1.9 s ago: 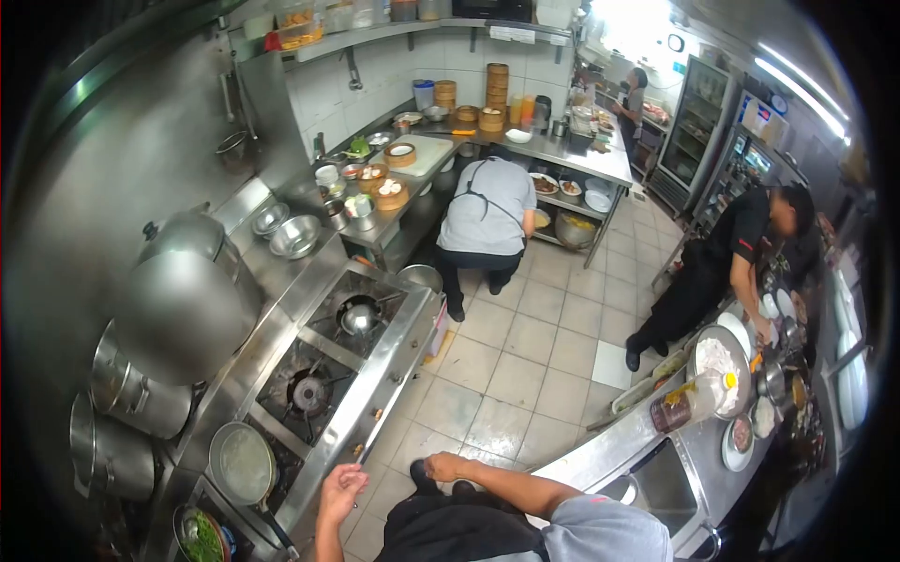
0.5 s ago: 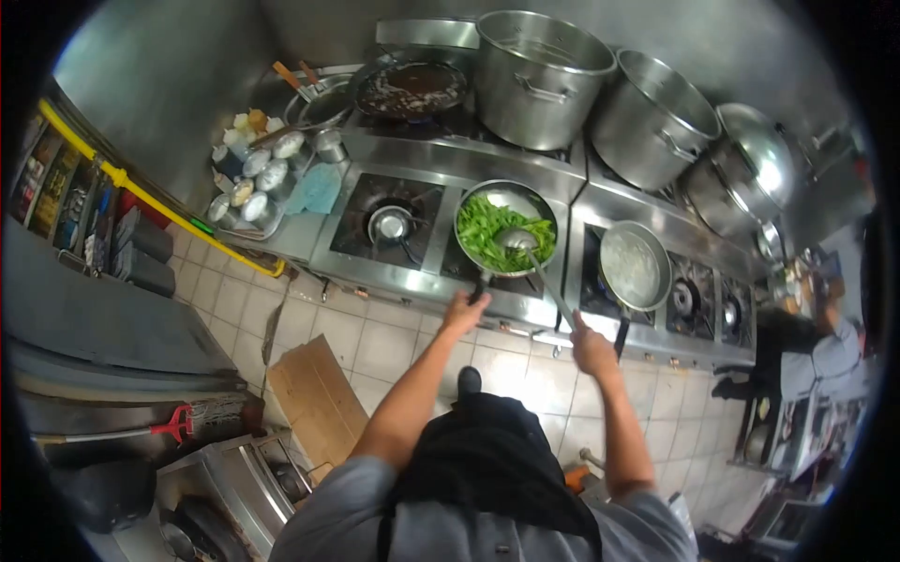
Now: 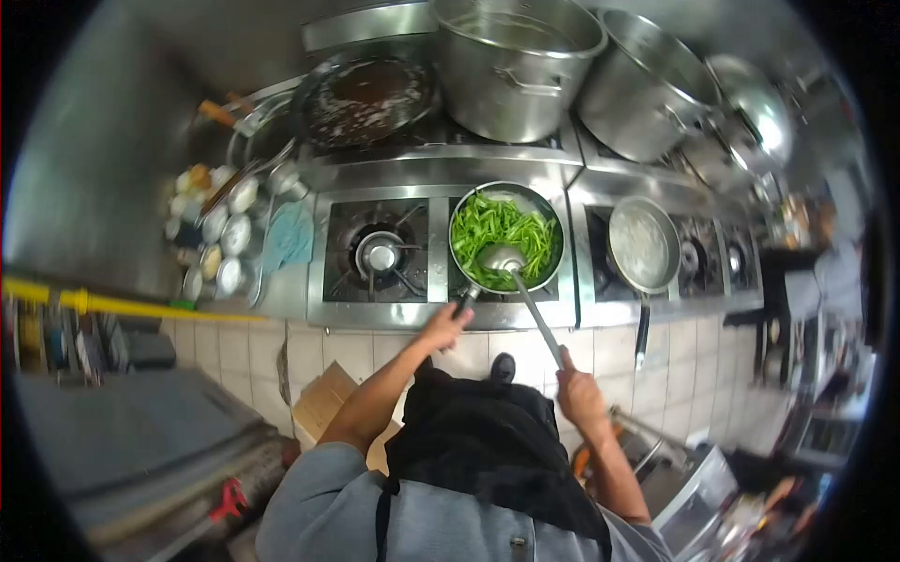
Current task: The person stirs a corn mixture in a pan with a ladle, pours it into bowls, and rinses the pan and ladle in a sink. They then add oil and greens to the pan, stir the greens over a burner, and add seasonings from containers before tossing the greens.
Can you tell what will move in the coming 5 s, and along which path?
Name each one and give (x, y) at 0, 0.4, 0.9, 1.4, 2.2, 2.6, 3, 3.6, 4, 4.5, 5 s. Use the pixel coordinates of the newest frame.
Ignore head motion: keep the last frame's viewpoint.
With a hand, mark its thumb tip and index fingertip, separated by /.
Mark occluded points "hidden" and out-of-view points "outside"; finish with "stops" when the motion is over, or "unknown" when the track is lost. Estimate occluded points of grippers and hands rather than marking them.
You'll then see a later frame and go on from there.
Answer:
frying pan of greens: (506, 237) (492, 234) (489, 241) (500, 248) (497, 257) (454, 258) (506, 237) (517, 241) (500, 246) (497, 248) (491, 245)
long steel ladle: (530, 303) (516, 317) (516, 292) (514, 304) (533, 338) (472, 319) (539, 288) (524, 273) (527, 338) (512, 301) (519, 315)
left hand: (472, 305)/(464, 312) (458, 298)/(455, 298) (459, 299)/(457, 306) (468, 329)/(461, 328) (471, 335)/(463, 333) (425, 349)/(419, 349) (465, 340)/(461, 338) (473, 339)/(468, 337) (464, 330)/(458, 326) (463, 324)/(454, 316) (463, 326)/(455, 318)
right hand: (564, 371)/(570, 349) (521, 392)/(535, 368) (504, 359)/(522, 341) (516, 378)/(531, 355) (544, 413)/(555, 384) (477, 390)/(494, 359) (554, 365)/(562, 340) (533, 331)/(540, 311) (550, 406)/(559, 373) (517, 369)/(530, 345) (518, 371)/(539, 348)

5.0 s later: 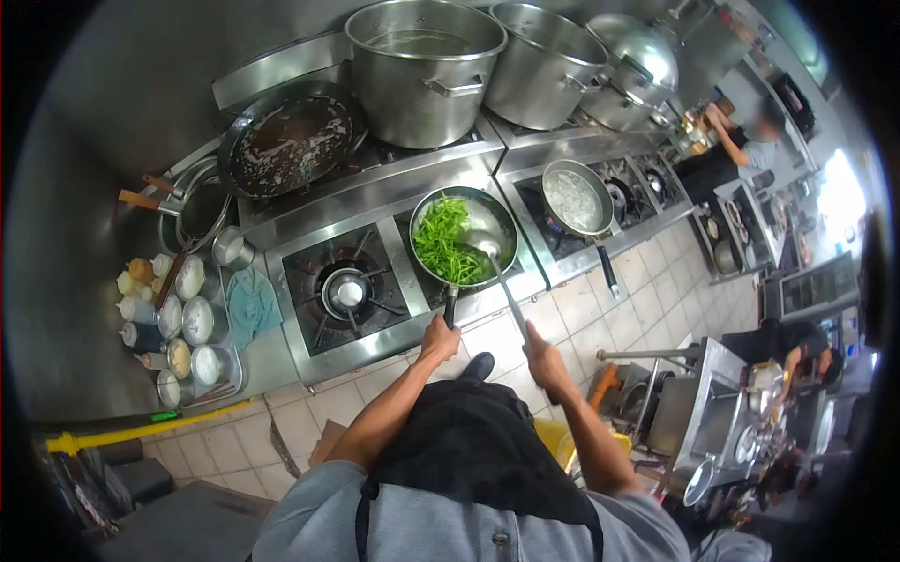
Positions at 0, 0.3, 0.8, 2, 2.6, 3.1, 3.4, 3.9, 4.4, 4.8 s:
frying pan of greens: (463, 237) (464, 238) (462, 270) (470, 237) (464, 233) (461, 240) (464, 238) (464, 238) (463, 239) (469, 269)
long steel ladle: (506, 291) (493, 279) (509, 290) (513, 297) (510, 282) (496, 277) (513, 286) (513, 250) (472, 277) (523, 285)
left hand: (459, 322)/(446, 319) (455, 326)/(445, 321) (483, 360)/(477, 362) (477, 314)/(471, 319) (472, 305)/(464, 303) (464, 320)/(455, 324) (463, 320)/(453, 329) (465, 319)/(455, 332) (459, 323)/(451, 331) (488, 359)/(481, 364)
right hand: (527, 338)/(535, 311) (495, 299)/(493, 290) (561, 335)/(551, 308) (542, 351)/(546, 319) (541, 329)/(538, 307) (521, 330)/(522, 301) (539, 337)/(538, 309) (537, 304)/(536, 278) (492, 327)/(493, 297) (563, 339)/(557, 312)

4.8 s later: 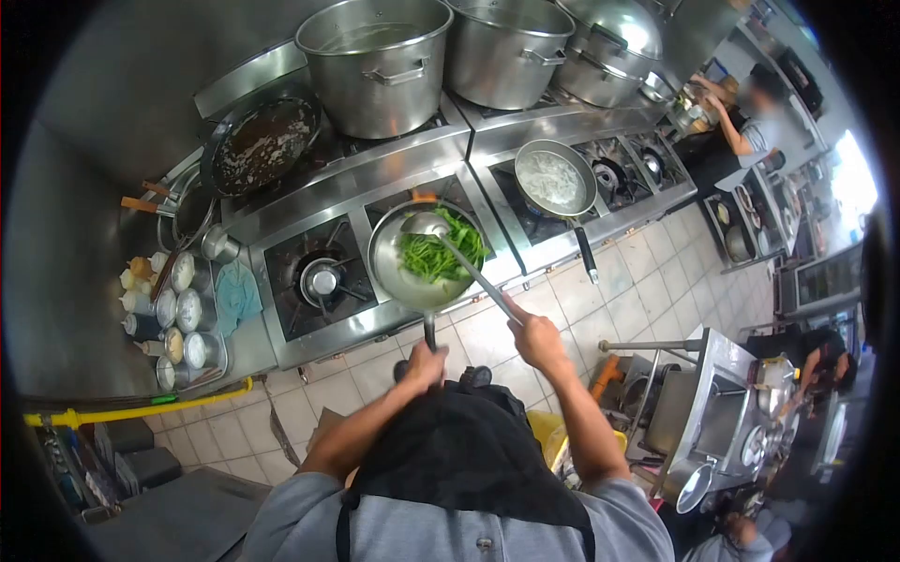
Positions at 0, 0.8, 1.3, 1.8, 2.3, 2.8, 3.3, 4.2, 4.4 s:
frying pan of greens: (426, 254) (425, 226) (424, 231) (422, 227) (420, 225) (420, 266) (426, 234) (423, 229) (418, 223)
long steel ladle: (471, 268) (485, 265) (473, 288) (459, 262) (440, 256) (474, 272) (494, 285) (449, 269) (452, 282)
left hand: (445, 346)/(440, 351) (455, 324)/(448, 326) (426, 304)/(432, 309) (415, 295)/(424, 302) (410, 293)/(418, 302) (440, 351)/(436, 355) (438, 329)/(432, 333) (425, 300)/(427, 311) (418, 295)/(421, 306)
right hand: (517, 326)/(509, 296) (543, 319)/(533, 291) (519, 338)/(512, 311) (487, 311)/(486, 289) (449, 297)/(454, 276) (523, 321)/(519, 300) (557, 336)/(548, 312) (468, 320)/(472, 295) (480, 333)/(481, 307)

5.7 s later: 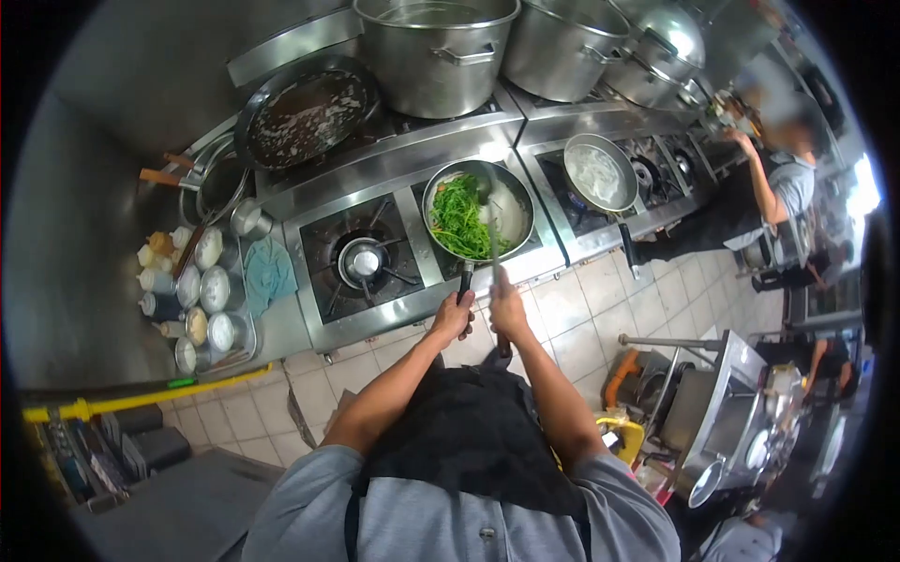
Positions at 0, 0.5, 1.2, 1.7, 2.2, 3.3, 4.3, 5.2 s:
frying pan of greens: (478, 211) (476, 257) (493, 192) (475, 210) (476, 210) (474, 243) (477, 211) (478, 207)
long steel ladle: (495, 247) (549, 270) (558, 257) (526, 266) (531, 266) (537, 259) (547, 242) (509, 269)
left hand: (473, 288)/(471, 300) (506, 341)/(500, 349) (511, 293)/(503, 296) (495, 295)/(488, 297) (475, 277)/(483, 298) (501, 334)/(494, 343) (501, 296)/(494, 298) (431, 378)/(427, 374)
right hand: (492, 285)/(500, 267) (593, 315)/(587, 289) (610, 308)/(602, 283) (560, 318)/(555, 287) (571, 313)/(563, 282) (579, 309)/(572, 283) (587, 308)/(581, 274) (569, 406)/(567, 408)

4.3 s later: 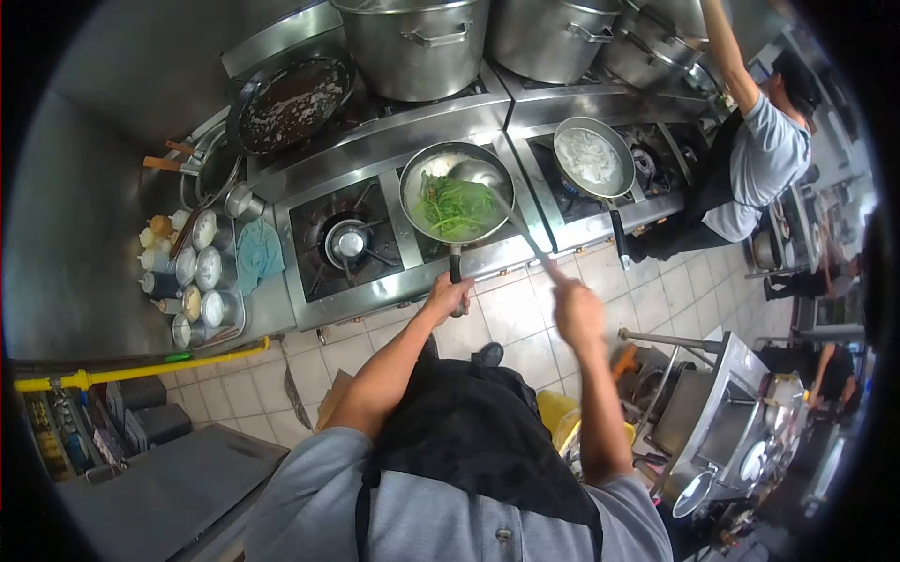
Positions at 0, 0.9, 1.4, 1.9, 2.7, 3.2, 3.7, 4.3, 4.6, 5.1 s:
long steel ladle: (519, 225) (485, 251) stops
mesh skimmer with dark wooden handle: (207, 197) (207, 197) (207, 197) (207, 197) (207, 197) (207, 197) (207, 197) (205, 192) (214, 183) (331, 58)
left hand: (474, 280)/(468, 282) (409, 360)/(406, 357) (481, 350)/(477, 347) (431, 443)/(425, 438) (408, 459)/(409, 462) (398, 460)/(399, 460) (235, 326)/(208, 323) (184, 247)/(183, 255) (214, 265)/(214, 262) (218, 361)/(220, 360)
right hand: (558, 296)/(553, 260) (557, 399)/(555, 401) (587, 379)/(587, 377) (585, 267)/(581, 265) (582, 250)/(572, 247) (562, 373)/(561, 379) (491, 401)/(496, 400) (221, 258)/(227, 256) (201, 227)/(211, 225) (303, 116)/(316, 109)

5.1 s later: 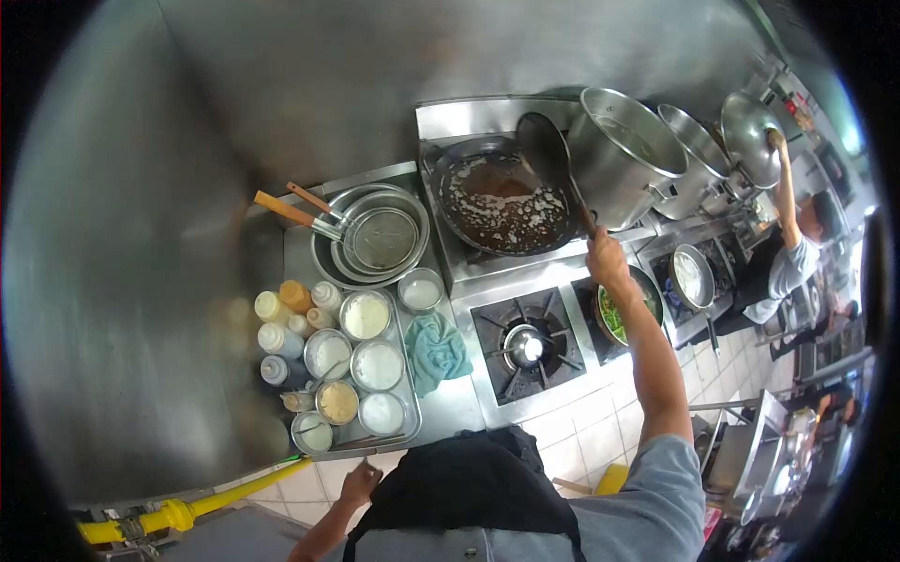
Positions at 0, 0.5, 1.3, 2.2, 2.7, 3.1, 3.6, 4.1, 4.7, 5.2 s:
mesh skimmer with dark wooden handle: (560, 171) (520, 213) (508, 196) (516, 222) (486, 210) (512, 185) (508, 220) (737, 413) (705, 542) (733, 407)
left hand: (382, 471)/(375, 469) (373, 507)/(369, 508) (367, 476)/(363, 479) (367, 487)/(365, 493) (368, 491)/(367, 495) (355, 497)/(354, 498) (362, 500)/(361, 499) (427, 479)/(420, 481) (474, 495)/(462, 498) (434, 508)/(426, 511)
right hand: (589, 239)/(597, 235) (537, 262)/(541, 272) (534, 248)/(535, 266) (541, 267)/(547, 282) (508, 256)/(511, 271) (522, 240)/(517, 253) (521, 273)/(518, 290) (706, 498)/(705, 484) (677, 543)/(687, 549) (694, 484)/(690, 479)

